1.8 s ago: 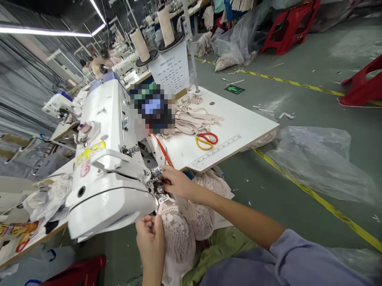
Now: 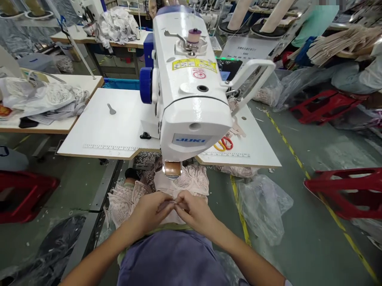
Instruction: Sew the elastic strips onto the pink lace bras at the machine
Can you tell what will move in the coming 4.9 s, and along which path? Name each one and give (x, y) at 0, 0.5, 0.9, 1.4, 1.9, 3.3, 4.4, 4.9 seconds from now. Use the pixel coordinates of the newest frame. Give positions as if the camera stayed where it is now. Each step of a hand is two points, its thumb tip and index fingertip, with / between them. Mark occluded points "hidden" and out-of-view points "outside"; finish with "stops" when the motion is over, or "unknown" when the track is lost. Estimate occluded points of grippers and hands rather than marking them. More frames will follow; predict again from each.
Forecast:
pink lace bra: (179, 191) (188, 192) (192, 190) (192, 193) (186, 187) (185, 198) (181, 193) (179, 191)
left hand: (172, 204)/(173, 201) (171, 202)/(177, 200) (174, 210)/(179, 213) (171, 208)/(170, 214) (175, 193)/(178, 196) (176, 192)/(181, 189) (162, 178)/(171, 170) (159, 175)/(172, 169)
right hand: (176, 205)/(178, 203) (183, 200)/(181, 201) (180, 224)/(177, 225) (177, 223)/(179, 226) (178, 203)/(176, 210) (184, 196)/(182, 199) (179, 170)/(175, 167) (183, 175)/(185, 161)

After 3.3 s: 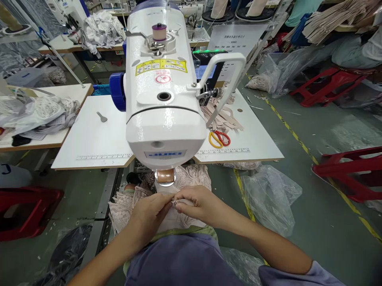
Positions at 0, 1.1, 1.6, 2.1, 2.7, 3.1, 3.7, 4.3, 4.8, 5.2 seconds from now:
pink lace bra: (179, 208) (175, 202) (174, 200) (180, 190) (180, 191) (179, 190) (175, 190) (141, 224) (155, 209) (156, 210)
left hand: (169, 202)/(175, 198) (154, 187)/(163, 177) (152, 184)/(165, 176) (160, 183)/(166, 177) (161, 184)/(166, 180) (158, 185)/(164, 179) (152, 184)/(153, 182) (125, 205)/(129, 215) (143, 196)/(149, 201) (144, 200)/(151, 203)
right hand: (177, 205)/(176, 209) (170, 177)/(167, 174) (176, 181)/(177, 166) (175, 167)/(166, 164) (174, 165)/(165, 160) (176, 169)/(167, 157) (178, 174)/(179, 177) (139, 194)/(134, 194) (153, 205)/(152, 203) (149, 201)/(146, 193)

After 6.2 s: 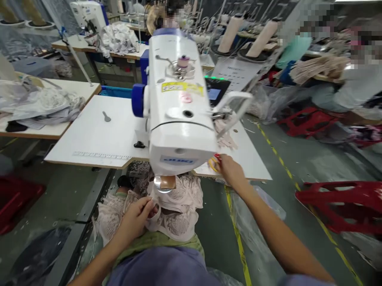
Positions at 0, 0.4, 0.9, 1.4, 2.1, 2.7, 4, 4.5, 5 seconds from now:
pink lace bra: (174, 216) (167, 218) (158, 220) (158, 220) (156, 221) (164, 217) (181, 201) (180, 197) (180, 196)
red and yellow scissors: (215, 163) (195, 223) (164, 213) (169, 214) (166, 215) (203, 192) (216, 148) stops
left hand: (156, 200)/(157, 211) (154, 198)/(157, 210) (151, 201)/(155, 211) (151, 199)/(151, 209) (150, 197)/(151, 209) (142, 196)/(145, 191) (165, 191)/(166, 186) (163, 185)/(163, 183) (163, 186)/(163, 183)
right hand: (217, 163)/(220, 159) (203, 232)/(198, 214) (172, 225)/(168, 209) (177, 220)/(171, 209) (170, 224)/(167, 209) (200, 190)/(201, 185) (176, 168)/(177, 169) (176, 164)/(174, 166) (174, 163)/(170, 163)

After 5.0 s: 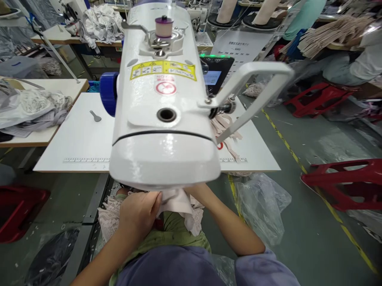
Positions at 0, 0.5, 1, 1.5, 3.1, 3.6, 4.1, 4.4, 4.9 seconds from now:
pink lace bra: (178, 205) (173, 202) (179, 199) (179, 199) (129, 242) (157, 239) (151, 228) (183, 233) (175, 240)
left hand: (158, 195)/(159, 190) (155, 197)/(155, 191) (164, 200)/(165, 194) (163, 202)/(165, 197) (125, 275)/(132, 267) outside unknown
right hand: (169, 167)/(165, 167) (168, 167)/(167, 168) (172, 166)/(171, 167) (175, 167)/(175, 169) outside (190, 233)/(178, 214) (196, 237)/(198, 241) (201, 210)/(199, 200) (239, 172)/(235, 171)

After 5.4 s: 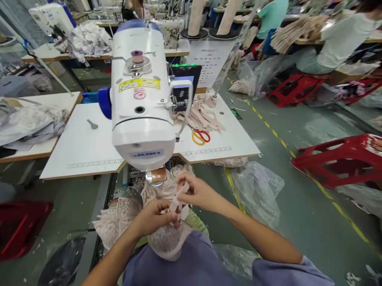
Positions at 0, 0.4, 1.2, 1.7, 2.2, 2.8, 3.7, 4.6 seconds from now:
pink lace bra: (169, 232) (161, 228) (168, 226) (164, 223) (165, 223) (169, 216) (160, 206) (163, 199)
pink elastic strip: (179, 196) (175, 182) (176, 192) (164, 201) (168, 196) (165, 193) (160, 179) hidden
left hand: (179, 214)/(180, 214) (169, 206)/(166, 215) (168, 207)/(166, 194) (159, 212)/(161, 189) (164, 213)/(157, 191) (162, 207)/(163, 207) (157, 189)/(164, 185) (157, 177)/(164, 176)
right hand: (179, 198)/(176, 186) (191, 169)/(187, 172) (179, 186)/(176, 191) (161, 213)/(155, 214) (165, 206)/(161, 209) (163, 194)/(158, 198) (158, 161)/(165, 166) (159, 159)/(161, 160)

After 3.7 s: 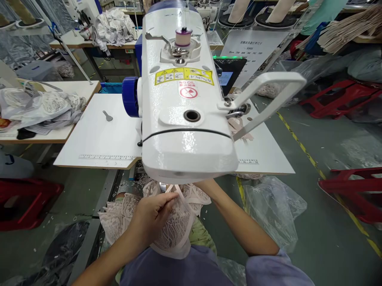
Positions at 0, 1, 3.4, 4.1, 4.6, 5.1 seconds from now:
pink lace bra: (174, 222) (178, 214) (184, 201) (185, 202) (188, 202) (176, 201)
left hand: (171, 201)/(179, 196) (174, 188)/(181, 186) (181, 202)/(180, 184) (178, 198)/(181, 181) (177, 199)/(180, 183) (147, 178)/(154, 174)
right hand: (175, 166)/(183, 174) (177, 165)/(180, 167) (178, 163)/(177, 165) (177, 161)/(176, 162) (178, 160)/(175, 159) (190, 179)/(188, 176)

